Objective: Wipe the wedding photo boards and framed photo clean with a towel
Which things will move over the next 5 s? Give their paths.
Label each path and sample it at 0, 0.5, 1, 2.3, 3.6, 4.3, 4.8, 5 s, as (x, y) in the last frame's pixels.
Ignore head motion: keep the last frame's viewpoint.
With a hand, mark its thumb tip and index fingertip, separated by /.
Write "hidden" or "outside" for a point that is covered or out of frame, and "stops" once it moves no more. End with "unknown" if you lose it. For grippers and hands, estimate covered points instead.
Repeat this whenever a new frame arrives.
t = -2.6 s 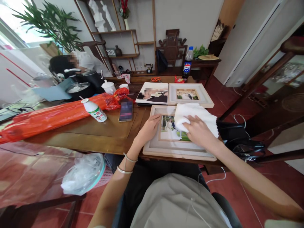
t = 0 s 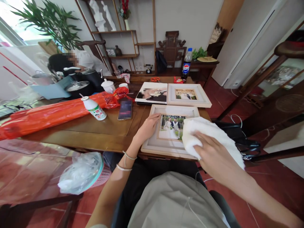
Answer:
white towel: (210, 139) (202, 121) (180, 112) (206, 103) (193, 118) (192, 113) (191, 130) (193, 112)
right hand: (204, 154)/(195, 150) (195, 127)/(191, 124) (173, 117)/(169, 117) (203, 108)/(193, 109) (189, 130)/(181, 127) (186, 123)/(181, 121) (186, 147)/(177, 142) (186, 121)/(181, 117)

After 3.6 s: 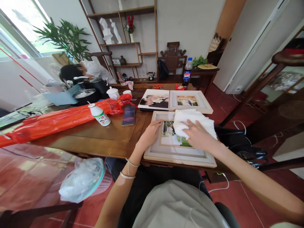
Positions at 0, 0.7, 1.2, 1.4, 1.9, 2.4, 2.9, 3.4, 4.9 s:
white towel: (194, 125) (194, 120) (192, 137) (194, 118) (192, 144) (197, 124) (199, 128) (201, 145) (195, 118)
right hand: (191, 136)/(183, 133) (188, 130)/(182, 127) (188, 154)/(179, 149) (187, 127)/(182, 123) (189, 166)/(178, 159) (193, 136)/(185, 132) (194, 141)/(188, 136) (199, 165)/(188, 159) (188, 127)/(181, 124)

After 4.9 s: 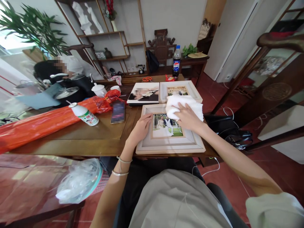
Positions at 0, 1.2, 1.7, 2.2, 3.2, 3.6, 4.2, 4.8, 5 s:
white towel: (184, 108) (175, 141) (176, 116) (171, 138) (194, 127) (188, 112) (160, 106) (192, 111) (192, 133)
right hand: (178, 118)/(172, 115) (166, 163)/(159, 156) (167, 125)/(163, 124) (157, 153)/(156, 149) (191, 144)/(181, 141) (185, 124)/(176, 120) (153, 112)/(149, 114) (187, 117)/(182, 119) (187, 147)/(179, 147)

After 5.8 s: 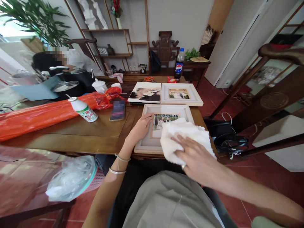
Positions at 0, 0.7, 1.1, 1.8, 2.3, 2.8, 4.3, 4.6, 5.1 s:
white towel: (186, 139) (182, 124) (183, 118) (176, 140) (181, 113) (174, 130) (195, 136) (195, 121) (198, 136)
right hand: (186, 161)/(172, 154) (179, 141)/(170, 136) (179, 136)/(169, 131) (174, 161)/(163, 153) (177, 124)/(169, 120) (170, 146)/(161, 139) (186, 154)/(179, 149) (189, 134)/(182, 130) (187, 154)/(182, 148)

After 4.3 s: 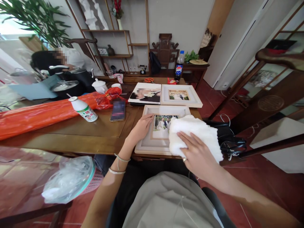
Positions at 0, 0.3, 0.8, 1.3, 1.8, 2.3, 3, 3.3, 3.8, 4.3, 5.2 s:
white towel: (195, 137) (195, 123) (198, 138) (189, 118) (160, 114) (193, 118) (164, 108) (187, 110) (188, 136) (188, 116) (185, 110)
right hand: (186, 155)/(179, 150) (189, 135)/(182, 131) (187, 155)/(182, 149) (181, 123)/(177, 120) (150, 111)/(152, 113) (184, 117)/(183, 117) (162, 115)/(156, 116) (185, 116)/(176, 116) (195, 150)/(180, 152) (191, 127)/(181, 126) (179, 118)/(174, 115)

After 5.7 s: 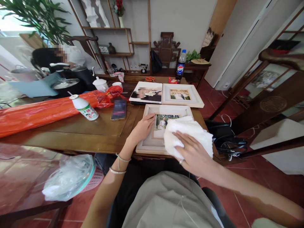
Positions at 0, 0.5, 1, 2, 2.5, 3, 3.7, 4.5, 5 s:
white towel: (187, 136) (183, 111) (182, 133) (181, 130) (178, 121) (166, 138) (165, 141) (198, 123) (205, 137)
right hand: (179, 155)/(174, 149) (175, 122)/(172, 119) (177, 151)/(170, 147) (176, 145)/(167, 141) (170, 133)/(166, 131) (151, 151)/(151, 147) (149, 155)/(148, 150) (191, 133)/(187, 133) (195, 152)/(190, 150)

